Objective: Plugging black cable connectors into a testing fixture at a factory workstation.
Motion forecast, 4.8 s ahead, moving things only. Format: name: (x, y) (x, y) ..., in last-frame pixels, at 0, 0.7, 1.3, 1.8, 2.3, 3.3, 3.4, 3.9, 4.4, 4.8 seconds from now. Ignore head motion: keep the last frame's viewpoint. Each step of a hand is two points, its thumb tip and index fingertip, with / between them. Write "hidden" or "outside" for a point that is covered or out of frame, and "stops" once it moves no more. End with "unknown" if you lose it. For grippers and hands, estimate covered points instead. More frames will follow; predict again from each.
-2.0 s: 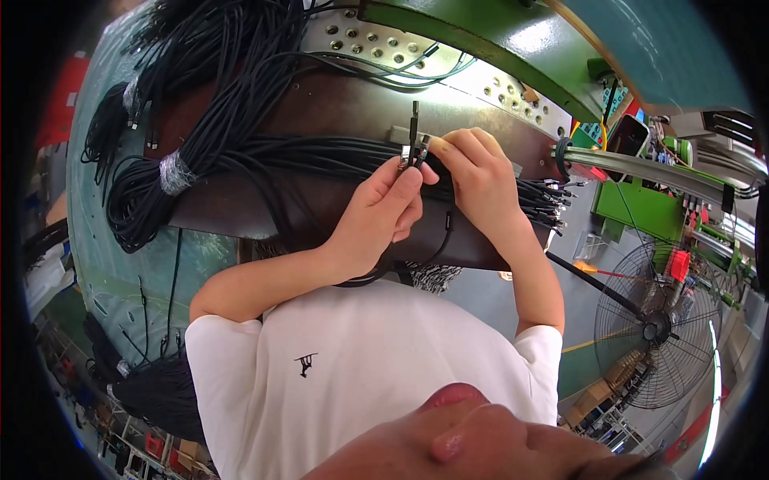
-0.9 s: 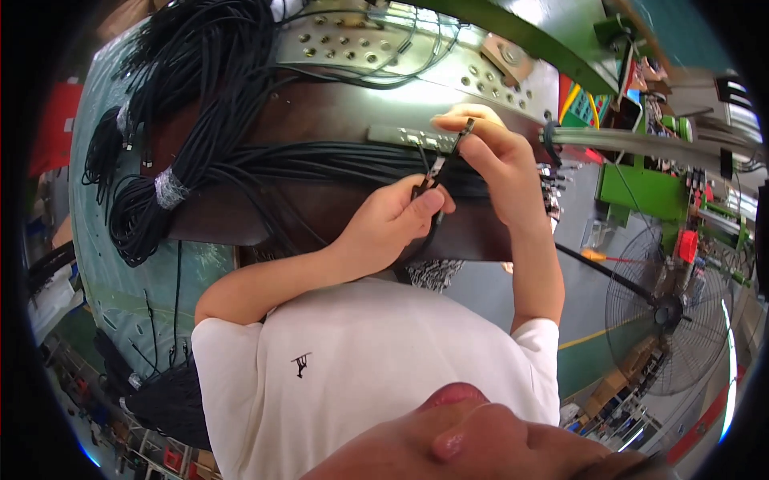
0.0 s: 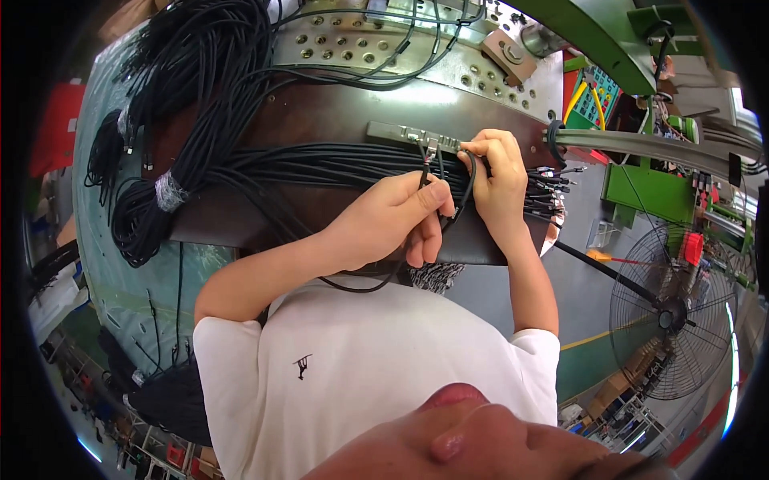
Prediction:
slotted metal fixture bar: (433, 140) (439, 140) (442, 141) (442, 141) (442, 141) (423, 21) (428, 28) (425, 22) (425, 22) hidden
slotted metal fixture bar: hidden hidden (442, 9) (434, 14) (418, 55) stops
small bunch of black cables: (440, 190) (457, 187) (451, 190) (451, 190) (451, 190) (431, 69) stops
small bunch of black cables: (423, 46) (423, 46) (450, 51) (440, 67) (157, 47) hidden hidden hidden hidden hidden
left hand: (440, 178)/(438, 211) (455, 219)/(434, 214) (471, 24)/(477, 49) (451, 50)/(460, 81) (129, 55)/(126, 51) (389, 2)/(374, 9) (390, 10)/(373, 14) (377, 24)/outside (283, 237)/(277, 222) (281, 234)/(283, 220)
right hand: (469, 153)/(474, 148) (477, 160)/(488, 158) (504, 8)/(504, 14) (488, 34)/(505, 34) (461, 121)/(470, 98) (480, 32)/(476, 17) (469, 34)/(470, 23) (488, 44)/(497, 35) (487, 256)/(498, 243) (481, 249)/(490, 236)

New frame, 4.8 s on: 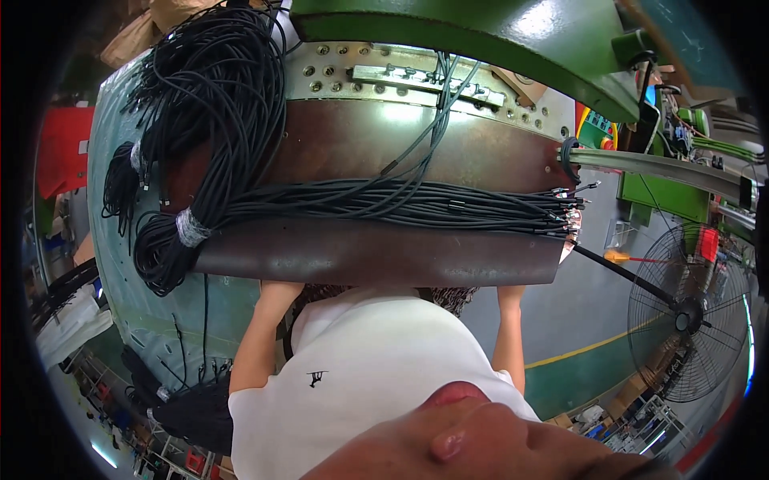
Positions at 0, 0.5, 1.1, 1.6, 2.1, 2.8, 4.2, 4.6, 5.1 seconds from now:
slotted metal fixture bar: (429, 83) (429, 83) (424, 84) (447, 135) (465, 138) (458, 136) (458, 136) (438, 140) (455, 181)
small bunch of black cables: (445, 96) (445, 96) (405, 107) (424, 117) (435, 123) stops
small bunch of black cables: hidden hidden hidden hidden hidden hidden (530, 273) (452, 245) (436, 233)
black branched plastic runner: (430, 74) (430, 74) (447, 99) (462, 124) (618, 217) hidden hidden hidden hidden
left hand: (302, 259)/(304, 245) (337, 302)/(342, 282) (417, 169)/(395, 124) (393, 130)/(394, 106) (419, 169)/(410, 126) (366, 200)/(366, 188) (539, 269)/(536, 284) (445, 216)/(465, 240) (440, 211)/(456, 234)
right hand: (500, 261)/(508, 249) (590, 256)/(593, 246) (463, 91)/(462, 81) (494, 136)/(493, 128) (616, 241)/(627, 232) (509, 176)/(518, 173) (541, 200)/(543, 188) (460, 147)/(456, 130) (459, 214)/(456, 203)

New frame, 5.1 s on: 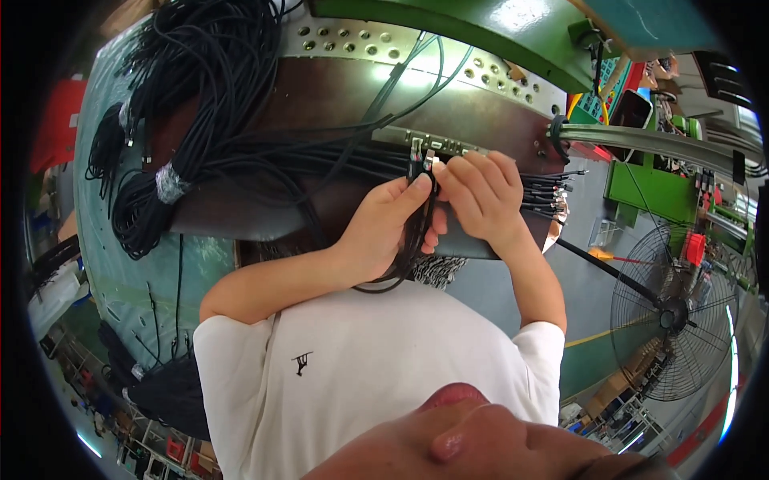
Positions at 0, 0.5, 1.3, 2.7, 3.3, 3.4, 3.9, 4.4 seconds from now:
slotted metal fixture bar: hidden (434, 11) (434, 11) (434, 11) (434, 11) (434, 11) (440, 10) (429, 68)
small bunch of black cables: (421, 74) (421, 74) (421, 74) (421, 74) (421, 74) (445, 48) (451, 58) (140, 78)
small bunch of black cables: (421, 192) (393, 185) (419, 181) (463, 196) (456, 197) (453, 195) (459, 199) (459, 199)
left hand: (425, 174)/(441, 199) (398, 170)/(422, 195) (405, 164)/(428, 190) (429, 220)/(457, 192) (407, 7)/(415, 9) (457, 17)/(472, 40) (463, 24)/(490, 55) (119, 53)/(150, 45)
right hand: (445, 180)/(442, 166) (430, 149)/(431, 144) (449, 156)/(452, 144) (495, 163)/(494, 155) (496, 173)/(492, 164) (496, 169)/(490, 157) (506, 19)/(513, 20) (455, 89)/(463, 68)

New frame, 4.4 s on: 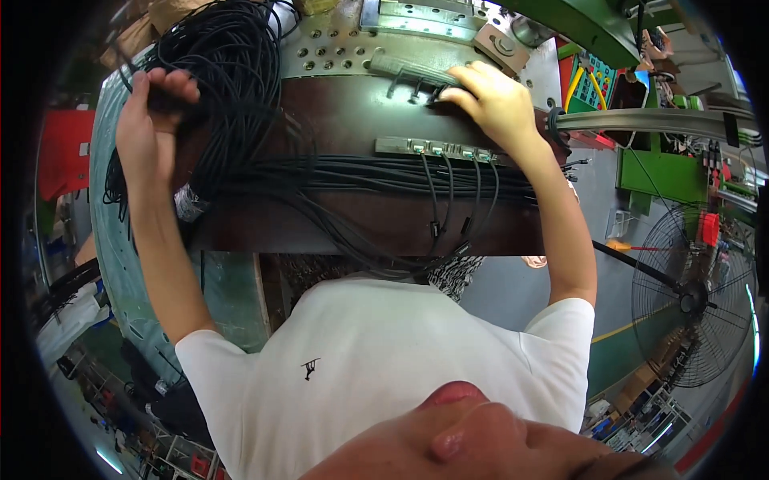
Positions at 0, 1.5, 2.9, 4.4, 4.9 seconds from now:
slotted metal fixture bar: (423, 74) (430, 96) stops
slotted metal fixture bar: (445, 150) (430, 32) hidden hidden hidden
small bunch of black cables: (461, 194) (439, 70) (435, 79) stops
black branched plastic runner: (418, 89) (432, 110) stops
left hand: (138, 77)/(166, 70) (409, 19)/(401, 15) (372, 25)/(372, 14) (298, 234)/(297, 219) (487, 231)/(513, 190)
right hand: (450, 91)/(455, 72) (459, 37)/(465, 25) (472, 34)/(478, 25) (499, 242)/(501, 235) (547, 151)/(550, 147)

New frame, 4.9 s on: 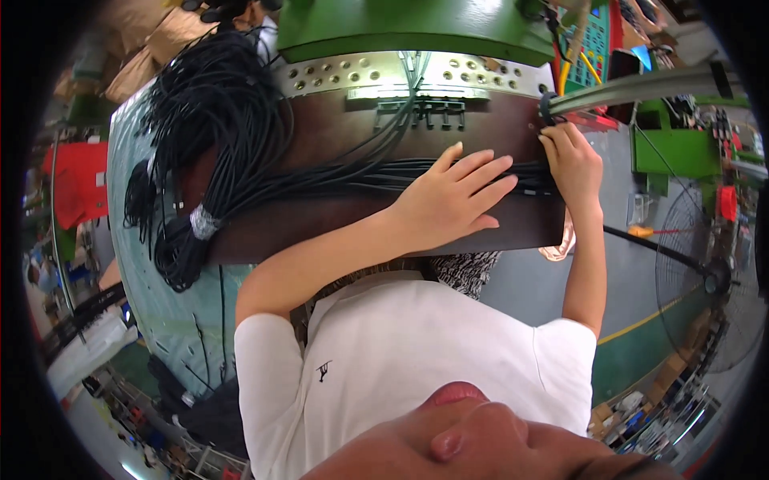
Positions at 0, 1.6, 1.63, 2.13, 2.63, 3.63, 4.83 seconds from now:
slotted metal fixture bar: (418, 95) (418, 95) (418, 95) (418, 95) (418, 95) (418, 95) (443, 153)
small bunch of black cables: hidden (543, 175) (550, 180) (524, 195) (412, 199) (418, 200) (392, 211)
left hand: (489, 227)/(511, 181) (521, 188)/(506, 185) (534, 192)/(516, 192) (520, 206)/(518, 211) (411, 209)/(426, 208) (425, 211)/(440, 213) (400, 210)/(419, 220)
right hand: (546, 138)/(548, 133) (554, 191)/(583, 145) (566, 194)/(590, 148) (578, 168)/(556, 158) (467, 113)/(466, 95) (423, 188)/(419, 184) (439, 155)/(431, 149)

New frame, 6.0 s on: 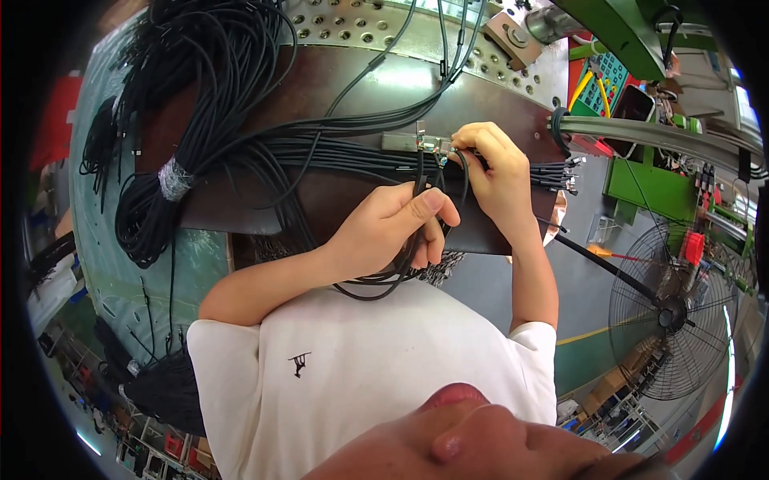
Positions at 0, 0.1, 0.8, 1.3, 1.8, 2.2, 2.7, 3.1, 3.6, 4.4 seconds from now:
slotted metal fixture bar: (447, 146) (446, 145) (446, 145) (451, 146) (450, 142) (460, 144) (452, 143) (452, 143) (452, 143) outside
slotted metal fixture bar: hidden hidden hidden (447, 0) (447, 0) (447, 0) (447, 0) outside (404, 73) (462, 73)
small bunch of black cables: (449, 58) (449, 58) (449, 58) (449, 58) (449, 58) (449, 58) (449, 58) (438, 66) (112, 75) hidden
small bunch of black cables: (433, 192) (436, 192) (450, 193) (467, 195) (465, 188) (469, 192) (467, 190) (467, 190) (467, 190) (429, 56)
black branched plastic runner: hidden hidden hidden hidden hidden hidden hidden hidden (399, 84) (465, 82)
left hand: (439, 191)/(448, 228) (442, 191)/(449, 230) (458, 193)/(458, 234) (436, 216)/(420, 207) (413, 152)/(411, 144) (432, 159)/(441, 148) (411, 13)/(416, 4) (449, 31)/(474, 66) (93, 67)/(109, 64) (444, 5)/(462, 39)
right hand: (460, 155)/(461, 144) (459, 154)/(460, 145) (489, 165)/(486, 154) (501, 159)/(512, 151) (482, 160)/(497, 154) (475, 162)/(481, 152) (520, 14)/(517, 12) (494, 6)/outside (450, 87)/(459, 74) outside

